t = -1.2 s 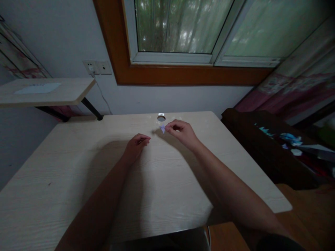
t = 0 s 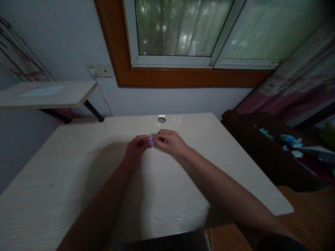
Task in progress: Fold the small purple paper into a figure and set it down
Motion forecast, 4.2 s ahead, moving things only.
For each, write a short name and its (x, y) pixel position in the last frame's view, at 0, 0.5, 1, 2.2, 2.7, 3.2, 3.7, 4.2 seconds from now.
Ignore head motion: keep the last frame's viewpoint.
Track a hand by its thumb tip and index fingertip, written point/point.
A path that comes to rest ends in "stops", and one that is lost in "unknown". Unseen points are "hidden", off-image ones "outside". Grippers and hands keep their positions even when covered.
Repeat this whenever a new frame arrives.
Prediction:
small folded purple paper: (151, 140) (152, 141) (157, 137) (164, 128) (164, 131) (161, 131) (163, 137) (177, 138)
right hand: (155, 141)/(153, 142) (157, 140)/(156, 141) (162, 136)/(162, 137) (169, 129)/(168, 130) (167, 132)/(166, 134) (167, 132)/(165, 132) (170, 135)/(169, 135) (183, 138)/(182, 138)

